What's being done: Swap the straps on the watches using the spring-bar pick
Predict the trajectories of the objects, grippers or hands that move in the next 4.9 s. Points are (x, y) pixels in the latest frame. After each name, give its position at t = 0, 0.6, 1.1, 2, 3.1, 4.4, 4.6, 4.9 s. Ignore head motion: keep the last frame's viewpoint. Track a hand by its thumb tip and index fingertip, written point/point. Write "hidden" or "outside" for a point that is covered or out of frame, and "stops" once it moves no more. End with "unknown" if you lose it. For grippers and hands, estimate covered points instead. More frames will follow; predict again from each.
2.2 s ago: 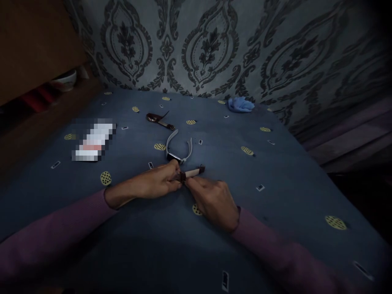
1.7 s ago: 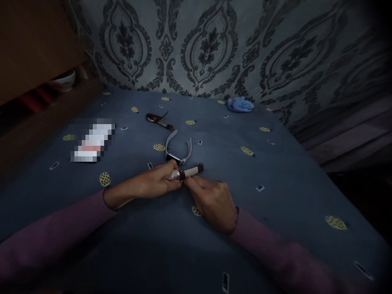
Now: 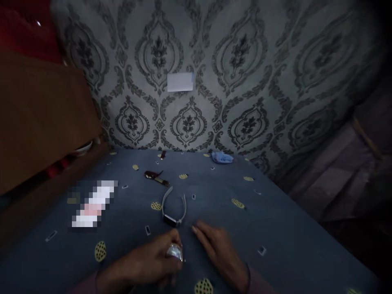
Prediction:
round-faced watch with leather strap: (175, 252) hidden hidden (195, 204) (186, 200) (175, 211) (176, 214) (177, 217)
brown leather buckle strap half: (163, 154) (164, 152) (167, 150) (231, 210) (226, 205) (212, 209) (211, 214) (208, 217)
left hand: (185, 267)/(179, 255) (165, 153)/(161, 151) (170, 153)/(167, 150) (209, 216)/(206, 209) (208, 213)/(199, 200) (189, 219)/(187, 217) (186, 228)/(196, 237) (192, 234)/(199, 243)
right hand: (192, 226)/(196, 243) (200, 220)/(191, 231) (206, 214)/(200, 214) (230, 210)/(222, 195) (234, 203)/(227, 202) (219, 203)/(213, 206) (215, 202)/(209, 206) (213, 204)/(203, 203)

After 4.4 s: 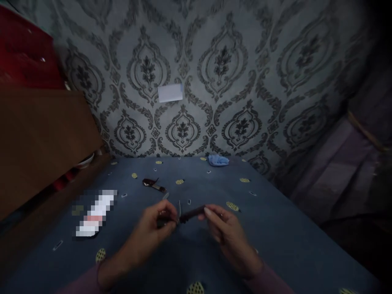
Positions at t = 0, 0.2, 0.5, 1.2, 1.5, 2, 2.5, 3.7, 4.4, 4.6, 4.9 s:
round-faced watch with leather strap: (164, 216) (164, 219) (166, 222) (169, 229) (167, 231) (173, 249) (179, 259) (182, 266) stops
brown leather buckle strap half: (192, 213) (193, 218) (192, 221) (189, 237) (188, 249) (214, 234) (209, 240) (210, 240) (210, 237) (205, 221) (201, 221)
left hand: (176, 223)/(174, 222) (173, 231)/(182, 240) (178, 237)/(186, 245) (180, 233)/(182, 232) (185, 236)/(183, 232) (183, 248)/(181, 244) (188, 261)/(182, 250) (182, 261)/(186, 267) (201, 238)/(204, 240) (199, 231)/(199, 232) (203, 235)/(201, 234)
right hand: (202, 207)/(201, 209) (199, 206)/(198, 210) (198, 208)/(193, 207) (188, 226)/(189, 222) (180, 234)/(185, 221) (197, 218)/(205, 219) (203, 233)/(202, 229) (213, 235)/(214, 237) (215, 231)/(220, 234) (214, 235)/(217, 236) (210, 239)/(213, 242)

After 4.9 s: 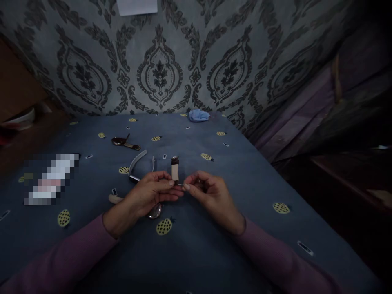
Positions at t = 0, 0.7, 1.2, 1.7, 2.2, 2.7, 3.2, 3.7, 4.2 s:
brown leather buckle strap half: (175, 171) (176, 169) (176, 170) (181, 173) (181, 173) (182, 173) (187, 176) (183, 181) (179, 185)
left hand: (176, 182)/(173, 181) (174, 182)/(174, 180) (177, 182)/(173, 181) (180, 184)/(175, 182) (179, 183)/(176, 183) (179, 183)/(174, 182) (160, 180)/(162, 183) (146, 218)/(144, 214) (156, 200)/(158, 201)
right hand: (182, 184)/(184, 186) (184, 184)/(188, 180) (183, 184)/(187, 181) (178, 183)/(185, 181) (178, 185)/(183, 183) (181, 176)/(182, 186) (181, 178)/(184, 189) (176, 182)/(181, 194) (172, 185)/(175, 199)

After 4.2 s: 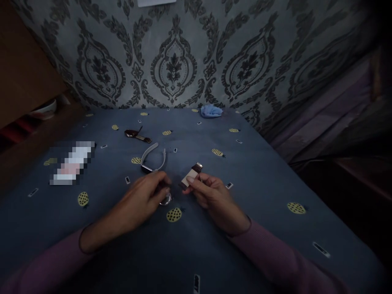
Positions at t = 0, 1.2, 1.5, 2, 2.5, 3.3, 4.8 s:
brown leather buckle strap half: (192, 176) (181, 182) (184, 184) (185, 187) (188, 193) (184, 191) (182, 192)
left hand: (169, 188)/(169, 190) (168, 186)/(166, 187) (156, 187)/(154, 187) (164, 196)/(160, 193) (166, 194)/(163, 192) stops
right hand: (185, 175)/(187, 189) (186, 175)/(192, 181) (189, 176)/(196, 185) (188, 181)/(196, 185) (190, 192)/(197, 188) (181, 192)/(187, 197) (180, 192)/(186, 198)

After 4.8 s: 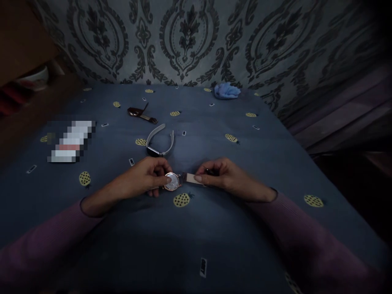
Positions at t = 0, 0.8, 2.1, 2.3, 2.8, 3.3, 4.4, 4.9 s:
thin metal spring-bar pick: hidden hidden (201, 191) (198, 192) (190, 189) (191, 190) (189, 189) (203, 163)
left hand: (175, 180)/(172, 178) (175, 181)/(171, 178) (178, 186)/(182, 182) (179, 185)/(182, 182) (179, 184)/(182, 183) (177, 186)/(180, 183) (177, 185)/(180, 185) (168, 185)/(172, 175)
right hand: (191, 178)/(196, 184) (189, 182)/(195, 186) (203, 192)/(194, 190) (198, 192)/(197, 198) (194, 188)/(190, 192) (201, 189)/(194, 189) (198, 190)/(191, 193) (211, 172)/(209, 176)

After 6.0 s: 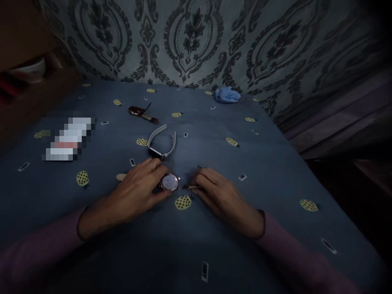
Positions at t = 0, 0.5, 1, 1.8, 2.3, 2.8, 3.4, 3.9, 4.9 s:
left hand: (168, 187)/(169, 180) (168, 187)/(169, 180) (168, 186)/(168, 181) (169, 188)/(171, 182) (169, 188)/(172, 182) (170, 188)/(171, 181) (170, 188)/(171, 184) (170, 190)/(173, 183) (173, 194)/(178, 184)
right hand: (191, 185)/(191, 192) (189, 185)/(185, 192) (191, 181)/(190, 185) (187, 183)/(185, 184) (186, 185)/(181, 184) (187, 184)/(180, 184) (186, 185)/(179, 185) (184, 187)/(180, 190) (183, 188)/(179, 190)

